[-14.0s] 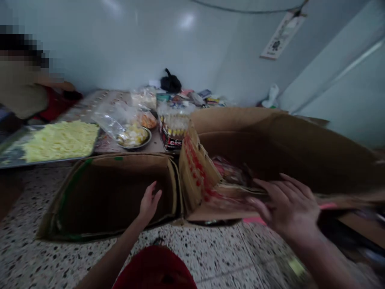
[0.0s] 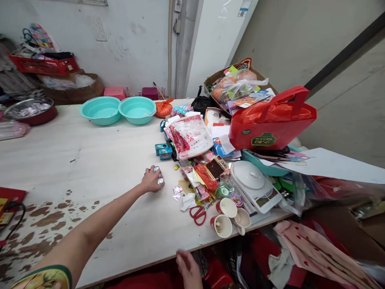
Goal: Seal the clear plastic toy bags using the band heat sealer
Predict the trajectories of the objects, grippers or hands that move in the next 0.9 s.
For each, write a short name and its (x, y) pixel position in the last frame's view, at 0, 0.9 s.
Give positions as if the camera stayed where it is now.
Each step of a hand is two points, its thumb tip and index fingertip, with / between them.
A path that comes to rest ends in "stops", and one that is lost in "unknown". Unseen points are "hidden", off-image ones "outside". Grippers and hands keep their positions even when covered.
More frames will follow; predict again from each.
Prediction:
bunch of small silver-white packets: (158, 175) outside
left hand: (161, 186)/(161, 173) outside

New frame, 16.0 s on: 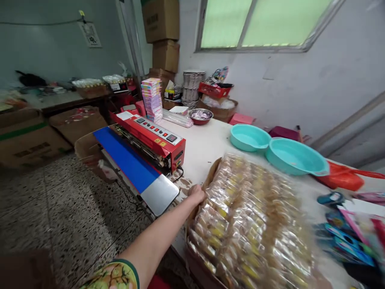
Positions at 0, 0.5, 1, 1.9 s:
shallow cardboard box of clear toy bags: (250, 225) (246, 217) (245, 227) (245, 227)
left hand: (204, 195)/(202, 192) (209, 184)/(205, 186) (193, 197)/(196, 188) (199, 224)/(201, 198)

